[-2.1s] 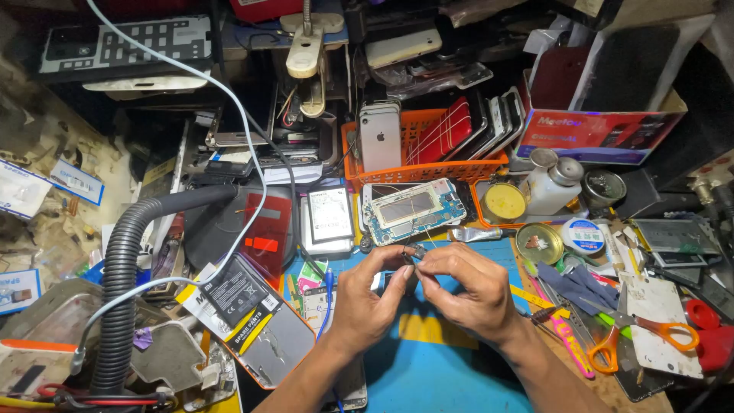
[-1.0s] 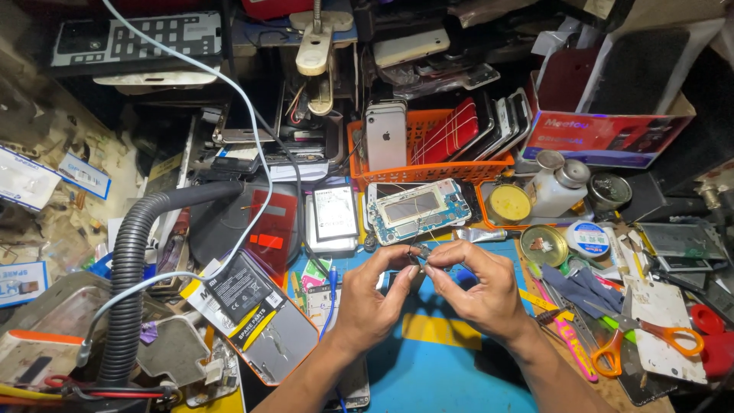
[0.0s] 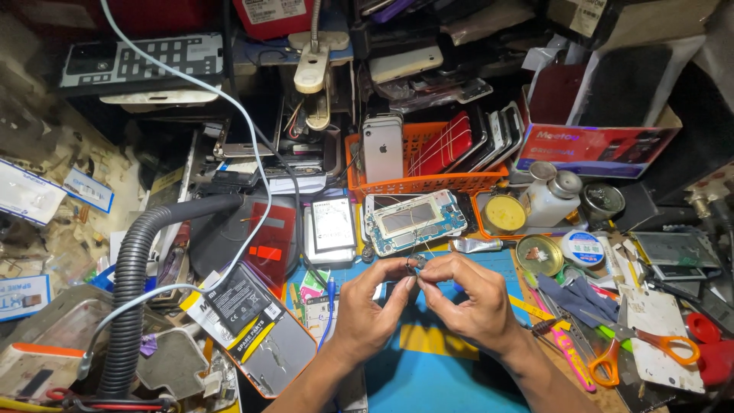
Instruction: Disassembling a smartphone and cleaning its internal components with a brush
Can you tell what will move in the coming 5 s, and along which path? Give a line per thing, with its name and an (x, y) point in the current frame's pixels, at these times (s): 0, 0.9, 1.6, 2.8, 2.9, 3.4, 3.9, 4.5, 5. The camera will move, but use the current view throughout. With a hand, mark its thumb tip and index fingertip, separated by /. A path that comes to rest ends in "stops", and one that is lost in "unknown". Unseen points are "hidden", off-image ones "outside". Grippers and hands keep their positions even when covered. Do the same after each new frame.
right hand: (422, 282)/(427, 279) (422, 282)/(428, 279) (422, 283)/(427, 278) (421, 283)/(427, 281) (421, 284)/(428, 281) (422, 285)/(427, 281) (421, 285)/(428, 282) (427, 279)/(427, 269) (415, 300)/(414, 284)

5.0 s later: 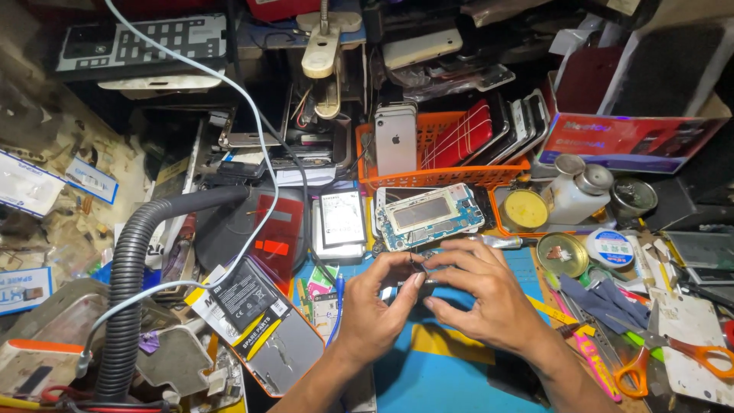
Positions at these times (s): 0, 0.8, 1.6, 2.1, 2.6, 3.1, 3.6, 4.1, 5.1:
opened white smartphone with blue circuit board: (429, 215) (429, 215) (445, 207) (439, 215) (446, 177) (418, 233) (427, 237) (429, 243) (319, 186)
black Samsung phone battery: (404, 281) (503, 220) (504, 221) (509, 219) (548, 216) (478, 245) (446, 264) (443, 265) (319, 198)
left hand: (419, 277)/(419, 263) (319, 236)/(304, 207) (443, 230)/(423, 187) (444, 217)/(430, 203) (440, 161)/(431, 151) (404, 231)/(412, 225) (412, 247)/(423, 240) (426, 254)/(433, 243) (322, 195)/(330, 175)
right hand: (427, 302)/(427, 284) (481, 230)/(500, 192) (481, 235)/(514, 186) (492, 234)/(529, 185) (520, 224)/(576, 193) (458, 259)/(483, 213) (432, 280)/(446, 233) (427, 281)/(443, 238) (398, 340)/(379, 328)

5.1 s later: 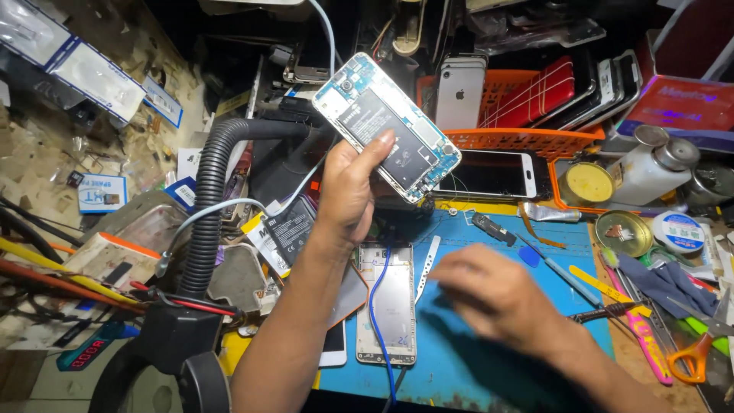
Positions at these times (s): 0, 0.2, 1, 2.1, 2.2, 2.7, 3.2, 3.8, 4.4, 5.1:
opened white smartphone with blue circuit board: (385, 127) (384, 135) (403, 147) (418, 165) (420, 167) (440, 175) (449, 176) (447, 177) (445, 179) (452, 190)
black Samsung phone battery: (385, 139) (383, 144) (401, 158) (416, 174) (418, 175) (436, 185) (444, 189) (441, 190) (444, 192) (450, 202)
blue USB charging cable: (374, 321) (374, 321) (442, 323) (488, 324) (498, 319) (507, 319) (513, 326) stops
left hand: (390, 135)/(399, 116) (387, 139)/(395, 123) (412, 155)/(418, 143) (427, 172)/(427, 155) (427, 173)/(428, 155) (449, 184)/(451, 172) (462, 193)/(463, 182) (460, 194)/(463, 188) (461, 197)/(462, 192) (467, 201)/(471, 194)
right hand: (448, 291)/(430, 277) (388, 321)/(387, 311) (445, 286)/(435, 257) (465, 274)/(459, 253) (476, 262)/(469, 244) (480, 253)/(471, 252) (481, 258)/(474, 257) stops

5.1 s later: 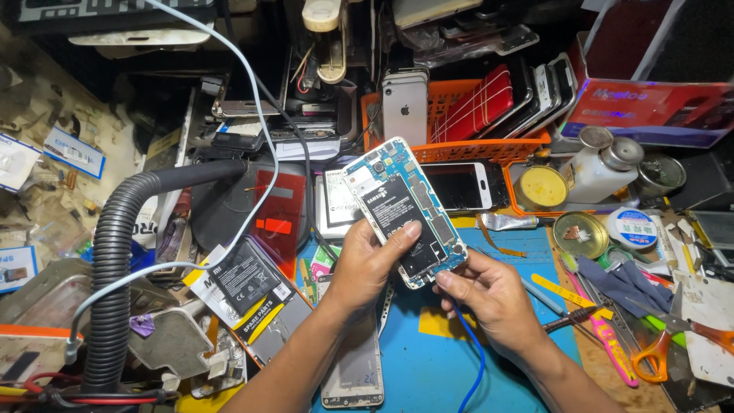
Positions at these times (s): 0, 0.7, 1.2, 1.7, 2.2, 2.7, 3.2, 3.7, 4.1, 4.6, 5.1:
opened white smartphone with blue circuit board: (404, 212) (412, 221) (404, 226) (405, 227) (405, 230) (400, 237) (400, 238) (400, 238) (405, 233) stops
black Samsung phone battery: (403, 225) (409, 235) (403, 238) (404, 240) (404, 244) (398, 251) (398, 251) (398, 251) (404, 245) stops
left hand: (416, 226)/(422, 216) (418, 227)/(427, 241) (376, 201)/(390, 225) (377, 202)/(390, 227) (375, 202)/(394, 224) (365, 197)/(386, 219) (363, 195)/(388, 219) (363, 196)/(389, 216) (406, 224)/(415, 210) (412, 227)/(419, 224) (413, 226)/(435, 209)
right hand: (440, 280)/(434, 272) (441, 285)/(436, 285) (437, 286)/(431, 288) (449, 270)/(442, 286) (451, 271)/(446, 289) (449, 277)/(440, 289) (449, 278)/(442, 291) (448, 277)/(437, 289) (453, 275)/(442, 284) (436, 293)/(429, 275) (441, 292)/(434, 271)

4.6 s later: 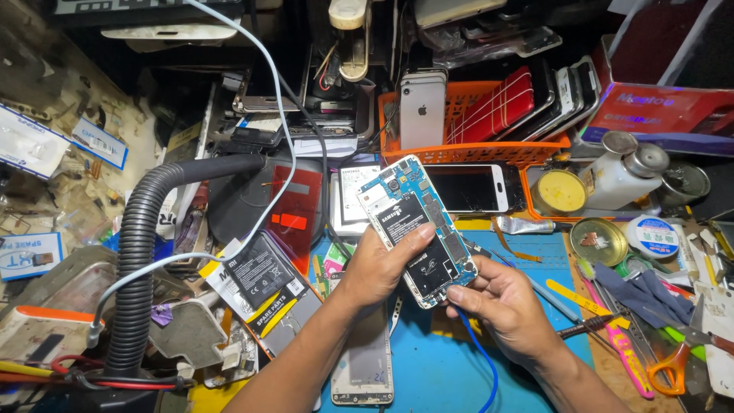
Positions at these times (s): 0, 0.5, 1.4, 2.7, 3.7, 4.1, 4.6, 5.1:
opened white smartphone with blue circuit board: (417, 232) (419, 234) (413, 233) (423, 229) (403, 260) (405, 261) (411, 257) (426, 241)
black Samsung phone battery: (415, 244) (418, 245) (417, 230) hidden (412, 262) (415, 262) (418, 254) hidden
blue USB charging cable: (490, 359) (495, 360) (496, 385) (497, 385) hidden hidden hidden (504, 387)
left hand: (429, 228)/(435, 225) (430, 226)/(451, 210) (430, 222)/(412, 192) (372, 189)/(399, 176) (362, 228)/(372, 195) (363, 222)/(370, 204) (368, 218)/(372, 201) (378, 202)/(384, 196)
right hand: (449, 295)/(442, 277) (454, 294)/(447, 273) (461, 282)/(459, 271) (457, 282)/(468, 279) (450, 311)/(450, 303) (452, 321)/(455, 304) (454, 316)/(460, 298) (463, 296)/(473, 291)

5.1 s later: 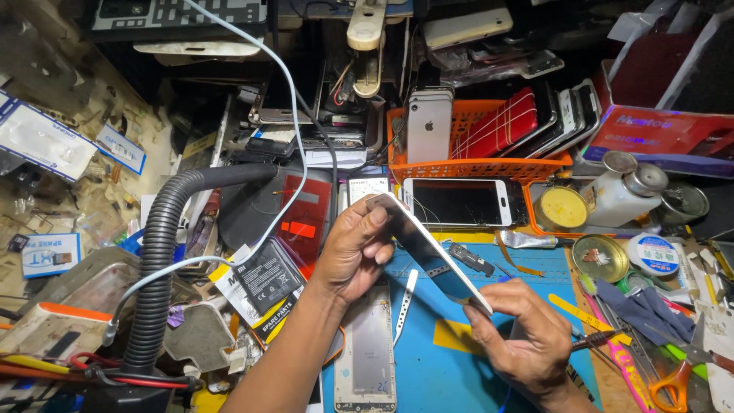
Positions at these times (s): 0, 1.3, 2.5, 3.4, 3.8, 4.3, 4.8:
opened white smartphone with blue circuit board: (431, 252) (423, 244) (427, 239) (416, 235) (410, 236) (407, 234) (404, 235)
blue USB charging cable: (506, 398) (493, 397) stops
left hand: (385, 213)/(391, 208) (385, 206)/(393, 203) (427, 231)/(403, 186) (431, 237)/(394, 180) (422, 248)/(410, 176) (418, 250)/(424, 187) (418, 255)/(427, 191)
right hand: (466, 307)/(476, 303) (453, 301)/(465, 296) (451, 296)/(462, 296) (451, 298)/(455, 279) (454, 303)/(458, 286) (452, 303)/(460, 283) (451, 305)/(458, 291)

